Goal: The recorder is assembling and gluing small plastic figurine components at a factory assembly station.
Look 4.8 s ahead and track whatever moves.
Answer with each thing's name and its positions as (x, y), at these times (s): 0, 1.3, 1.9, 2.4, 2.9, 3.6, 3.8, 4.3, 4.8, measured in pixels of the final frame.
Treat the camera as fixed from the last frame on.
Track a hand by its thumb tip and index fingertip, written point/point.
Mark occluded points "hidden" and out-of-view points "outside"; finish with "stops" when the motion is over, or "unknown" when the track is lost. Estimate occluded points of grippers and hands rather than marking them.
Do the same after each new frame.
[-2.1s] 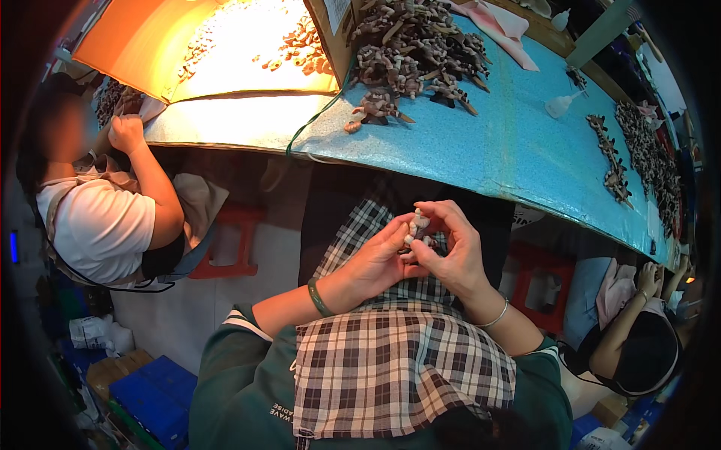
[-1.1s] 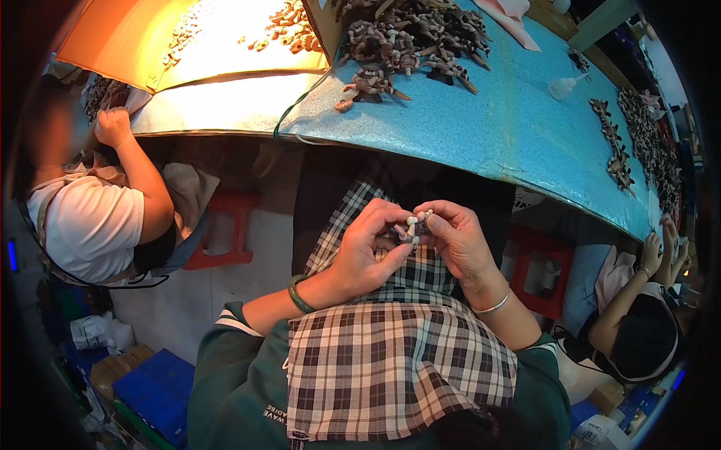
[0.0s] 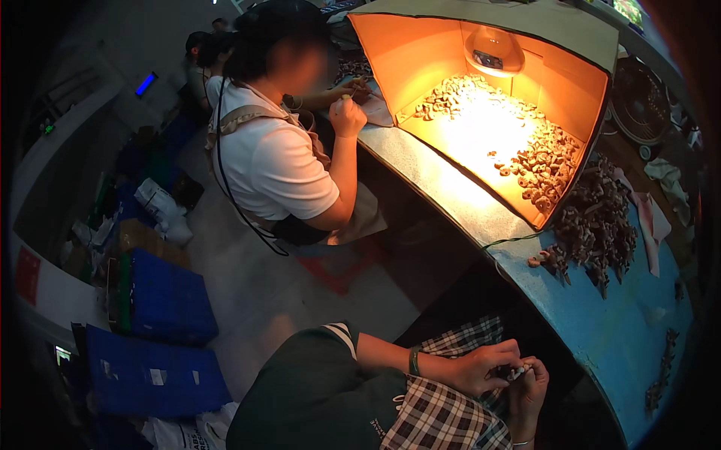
brown and white plastic figurine: (513, 372) (508, 365) (578, 333) (632, 253) hidden hidden hidden hidden hidden
brown and white plastic figurine: (553, 260) (553, 260) (553, 260) (553, 260) (553, 269) (633, 245) hidden hidden hidden
left hand: (505, 385)/(524, 367) (507, 347)/(513, 351) (510, 364)/(523, 346) (495, 343)/(501, 335) (504, 338)/(511, 332) (504, 295)/(513, 285) (495, 287)/(503, 278) (515, 318)/(526, 316) (522, 344)/(533, 342)

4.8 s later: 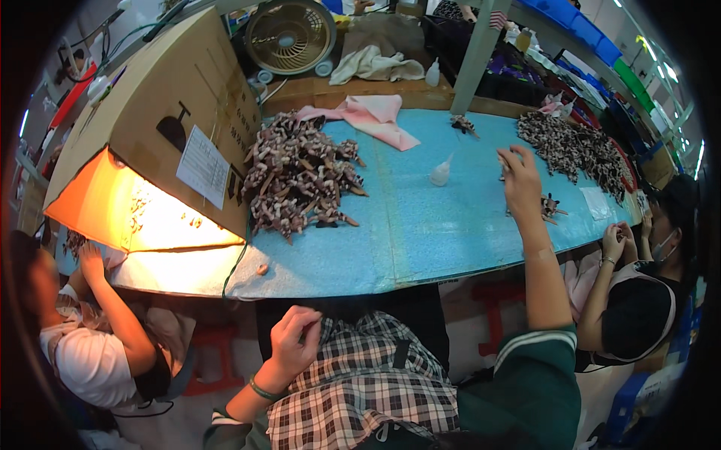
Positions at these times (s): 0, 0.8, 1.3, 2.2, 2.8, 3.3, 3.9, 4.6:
brown and white plastic figurine: (506, 165) (340, 313) (323, 308) (326, 324) stops
white glue bottle with long nozzle: (440, 173) (440, 173) (434, 178) (377, 368) stops
left hand: (318, 321)/(320, 315) (341, 316)/(347, 307) (323, 318)/(324, 289) (333, 337)/(321, 314) stops
right hand: (502, 173)/(495, 159) (437, 226)/(439, 212) (429, 184)/(434, 164) (380, 367)/(378, 355) (375, 367)/(372, 353) stops

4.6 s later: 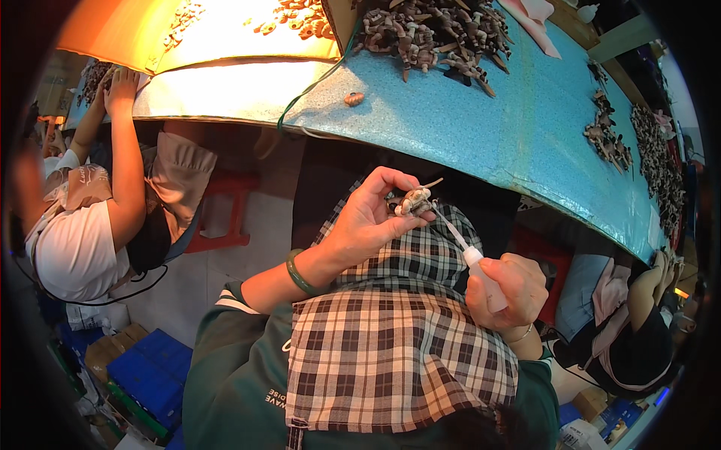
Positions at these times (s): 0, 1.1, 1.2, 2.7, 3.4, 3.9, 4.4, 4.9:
right hand: (472, 276)/(485, 260) (469, 273)/(483, 259) (469, 273)/(483, 258) (469, 276)/(482, 262) (468, 280)/(480, 266) stops

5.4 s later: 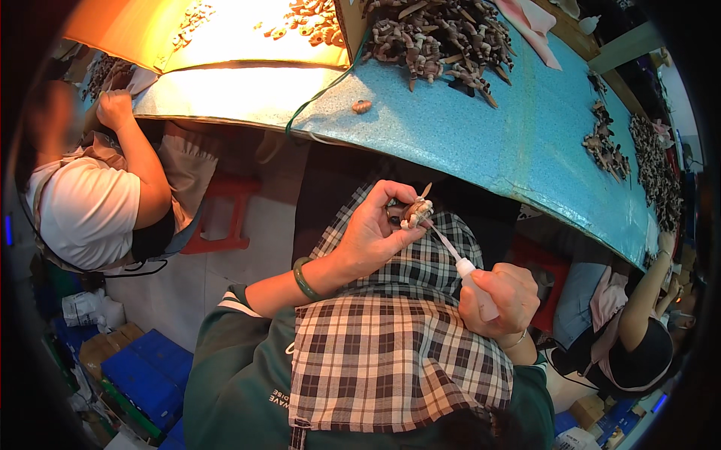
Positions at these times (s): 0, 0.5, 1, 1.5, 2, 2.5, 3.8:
brown and white plastic figurine: (415, 214) (414, 213) (415, 210) (417, 212) (416, 211) (417, 212) (397, 203)
white glue bottle with long nozzle: (479, 291) (476, 289) (482, 290) (483, 285) (482, 286) (479, 289) (574, 95)
left hand: (421, 232)/(414, 201) (418, 230)/(411, 202) (417, 229)/(414, 197) (417, 228)/(417, 199) (417, 227)/(416, 198) (418, 227)/(416, 201) (394, 221)/(393, 188)
right hand: (463, 283)/(474, 272) (461, 280)/(473, 269) (467, 284)/(480, 271) (471, 277)/(484, 264) (469, 278)/(481, 264) (462, 284)/(477, 270) (577, 95)/(578, 83)

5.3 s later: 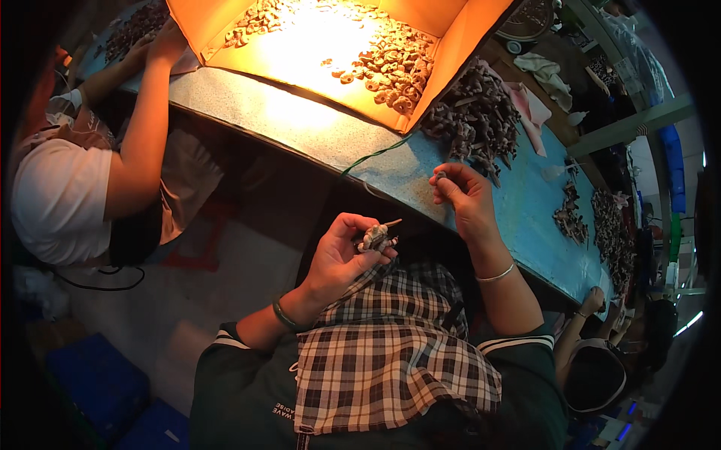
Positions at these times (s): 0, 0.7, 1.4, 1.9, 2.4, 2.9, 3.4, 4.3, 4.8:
brown and white plastic figurine: (375, 237) (401, 234) (468, 244) (494, 232) (506, 221) stops
small brown oval figurine part: (438, 178) (439, 209) (494, 244) (522, 231) (524, 219) (519, 225) (517, 226) (526, 216) (525, 218)
left hand: (378, 252)/(375, 226) (406, 250)/(401, 223) (467, 260)/(465, 237) (490, 247)/(490, 224) (490, 239)/(500, 218) (493, 230)/(502, 213) (497, 233)/(502, 223) (504, 223)/(514, 213) (497, 221)/(513, 215)
right hand: (438, 180)/(433, 172) (442, 213)/(445, 201) (486, 256)/(491, 251) (511, 245)/(516, 239) (516, 231)/(521, 226) (518, 217)/(517, 211) (511, 224)/(509, 224) (515, 227)/(521, 218) (514, 227)/(519, 218)

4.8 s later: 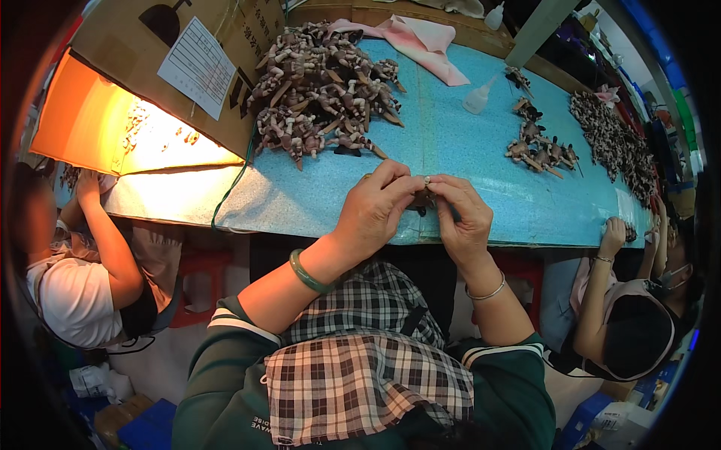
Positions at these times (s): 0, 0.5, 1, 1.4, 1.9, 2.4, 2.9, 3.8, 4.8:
left hand: (406, 199)/(420, 184) (407, 199)/(414, 186) (405, 199)/(408, 193) (403, 203)/(414, 186) (408, 204)/(415, 179) (414, 207)/(418, 185) (412, 209)/(411, 196) (438, 205)/(434, 192) (434, 206)/(431, 191)
right hand: (438, 196)/(433, 184) (447, 199)/(438, 181) (448, 204)/(438, 178) (439, 212)/(432, 185) (430, 212)/(432, 181) (427, 213)/(439, 175) (428, 212)/(423, 187) (441, 199)/(449, 183) (458, 198)/(463, 180)

